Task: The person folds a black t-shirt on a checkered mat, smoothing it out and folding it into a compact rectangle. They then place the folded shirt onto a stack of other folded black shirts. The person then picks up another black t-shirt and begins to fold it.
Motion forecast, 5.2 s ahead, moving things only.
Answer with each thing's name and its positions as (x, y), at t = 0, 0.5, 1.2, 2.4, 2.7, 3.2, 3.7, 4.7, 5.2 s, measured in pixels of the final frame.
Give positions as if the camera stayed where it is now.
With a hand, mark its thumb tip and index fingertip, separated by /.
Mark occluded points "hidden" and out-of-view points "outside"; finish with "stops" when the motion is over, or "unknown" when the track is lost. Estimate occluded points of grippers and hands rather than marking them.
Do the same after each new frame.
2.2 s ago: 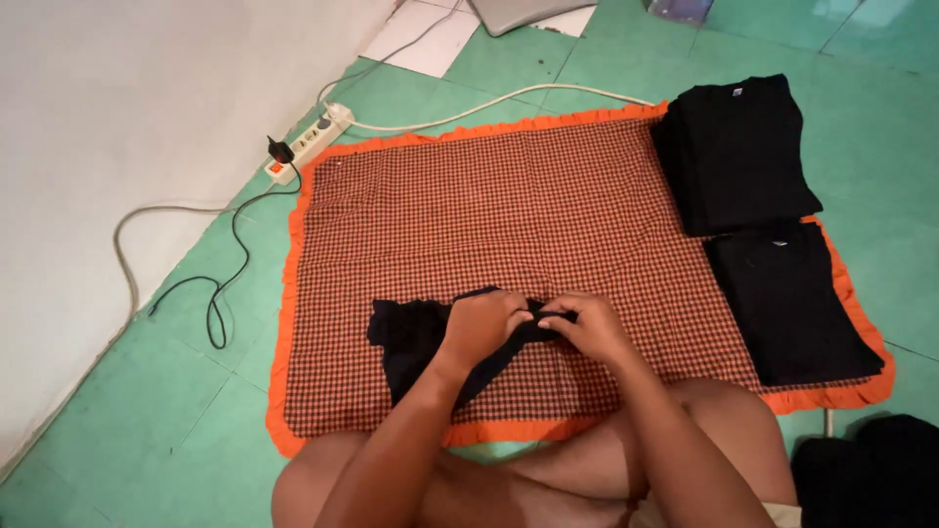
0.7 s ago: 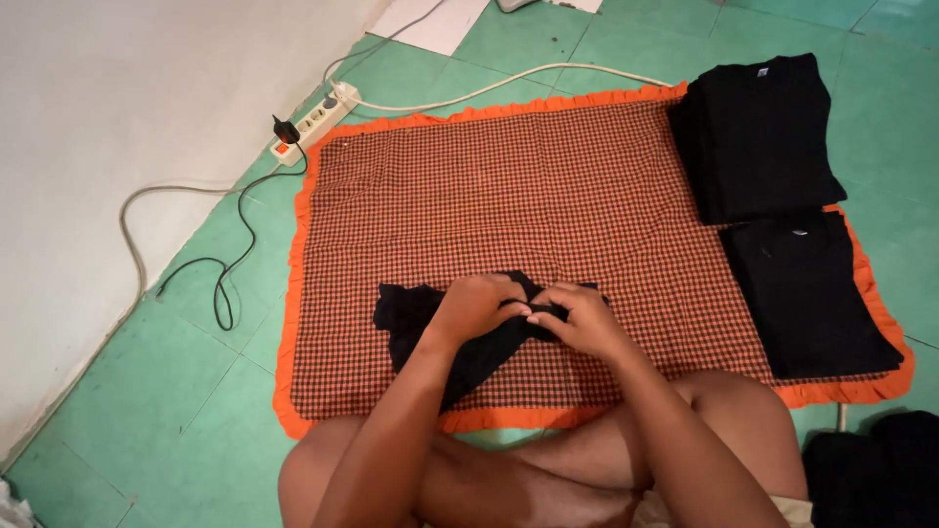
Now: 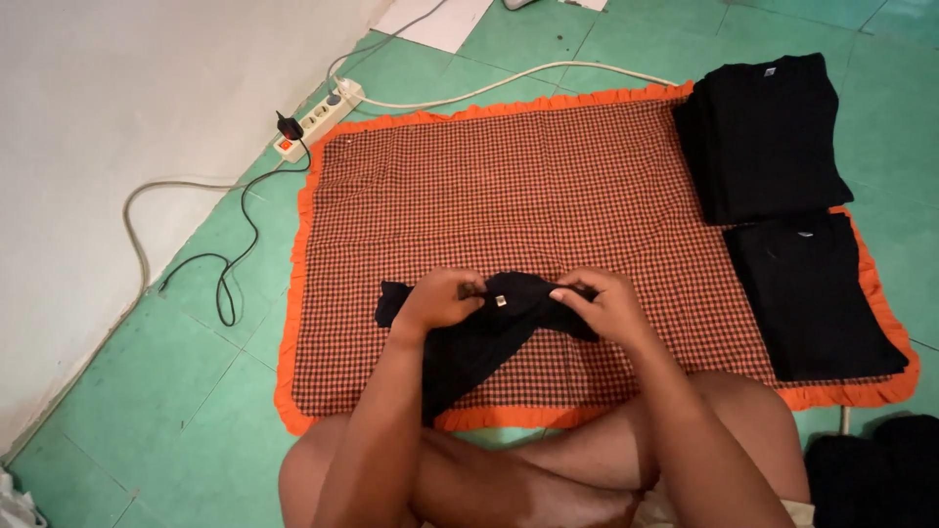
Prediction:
black t-shirt: (478, 334) (493, 329) (487, 318) (487, 321) (486, 323) (479, 330) (481, 329) (613, 239) (580, 223)
left hand: (486, 301)/(489, 294) (507, 332)/(503, 295) (472, 269)/(466, 268) (490, 282)/(487, 273) (480, 284)/(471, 279) (442, 284)/(437, 285) (445, 287)/(442, 289) (520, 187)/(538, 177) (464, 127)/(482, 120)
right hand: (554, 293)/(555, 284) (587, 273)/(591, 267) (596, 278)/(600, 272) (584, 279)/(585, 288) (587, 277)/(590, 277) (565, 301)/(567, 292) (532, 324)/(536, 321) (565, 295)/(572, 294) (478, 263)/(484, 254)

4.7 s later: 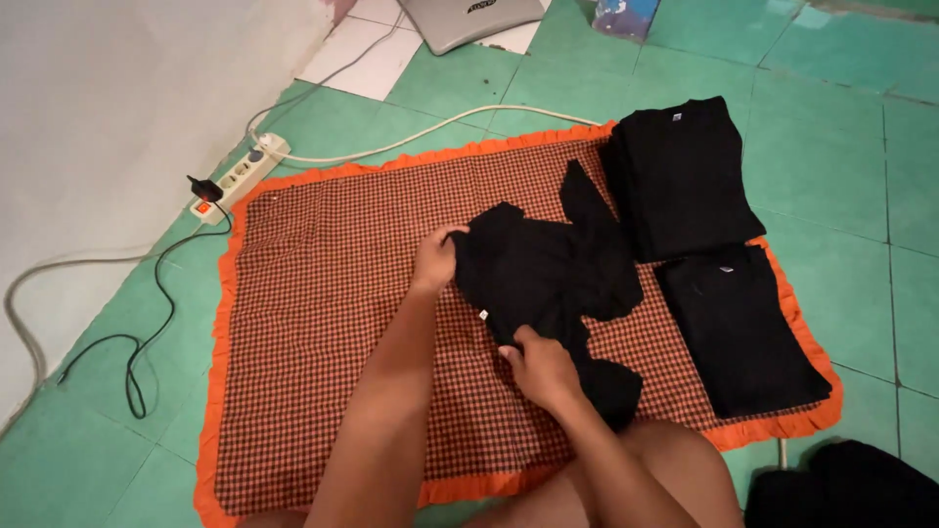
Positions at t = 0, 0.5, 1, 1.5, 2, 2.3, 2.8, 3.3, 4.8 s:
black t-shirt: (550, 286) (511, 279) (446, 281) (423, 289) (432, 284) (432, 290) (415, 286) stops
left hand: (455, 237)/(471, 226) (387, 185)/(404, 177) (313, 252)/(324, 221) (280, 260)/(287, 224) (297, 358)/(294, 372) (286, 389)/(288, 393) (282, 384)/(278, 395) (291, 368)/(291, 381) (345, 354)/(315, 348)
right hand: (505, 351)/(514, 346) (405, 335)/(413, 321) (306, 375)/(312, 358) (279, 410)/(263, 374) (539, 325)/(545, 301) (508, 324)/(508, 304) (309, 293)/(298, 284) (303, 285)/(299, 281) (541, 292)/(554, 268)

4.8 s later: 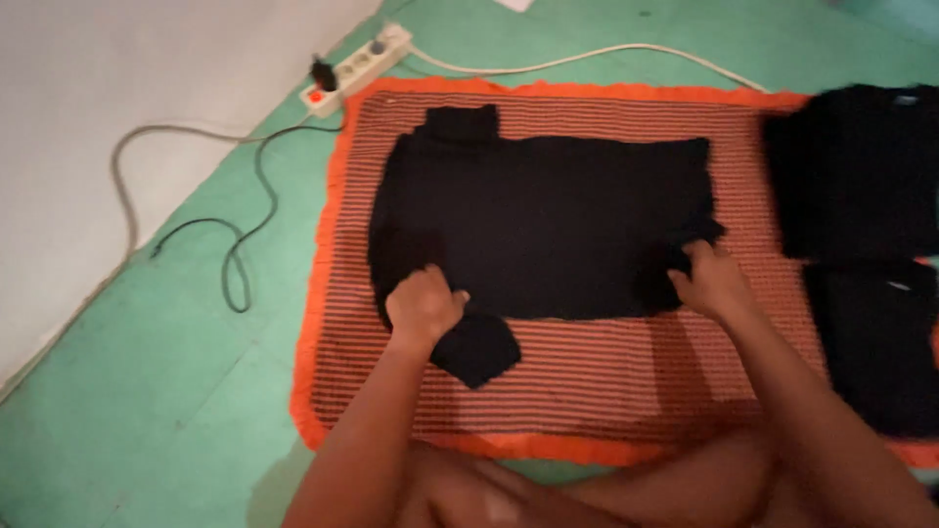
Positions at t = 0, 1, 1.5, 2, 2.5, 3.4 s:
black t-shirt: (536, 232) (554, 235) (555, 242) (556, 245) (553, 248) (545, 266)
left hand: (465, 297)/(430, 282) (460, 337)/(456, 342) (489, 355)/(483, 340) (479, 352)/(474, 356) (468, 361)/(462, 363) (581, 157)/(578, 132)
right hand: (672, 272)/(687, 248) (726, 315)/(724, 305) (715, 335)/(723, 320) (716, 350)/(722, 334) (717, 366)/(723, 360) (688, 160)/(703, 133)

